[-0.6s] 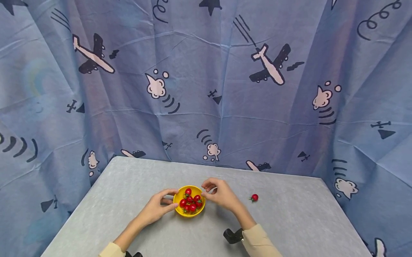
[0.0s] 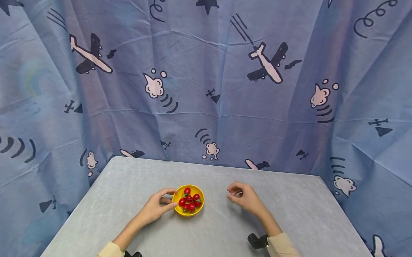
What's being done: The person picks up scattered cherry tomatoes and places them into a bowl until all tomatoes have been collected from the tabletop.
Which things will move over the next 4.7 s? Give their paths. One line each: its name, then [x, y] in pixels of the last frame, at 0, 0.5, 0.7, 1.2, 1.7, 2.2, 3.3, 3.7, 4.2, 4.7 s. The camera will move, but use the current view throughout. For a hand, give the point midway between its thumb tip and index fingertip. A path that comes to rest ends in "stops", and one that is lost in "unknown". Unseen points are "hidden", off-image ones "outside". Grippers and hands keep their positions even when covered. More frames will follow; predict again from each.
red cherry tomato: [253, 196] [253, 196] [253, 196] [253, 196] [253, 195] [253, 195] [242, 193] [233, 191] [219, 189] [206, 190]
right hand: [234, 193] [254, 195] [260, 195] [261, 195] [258, 197] [258, 196] [247, 194] [239, 192] [225, 191] [211, 191]

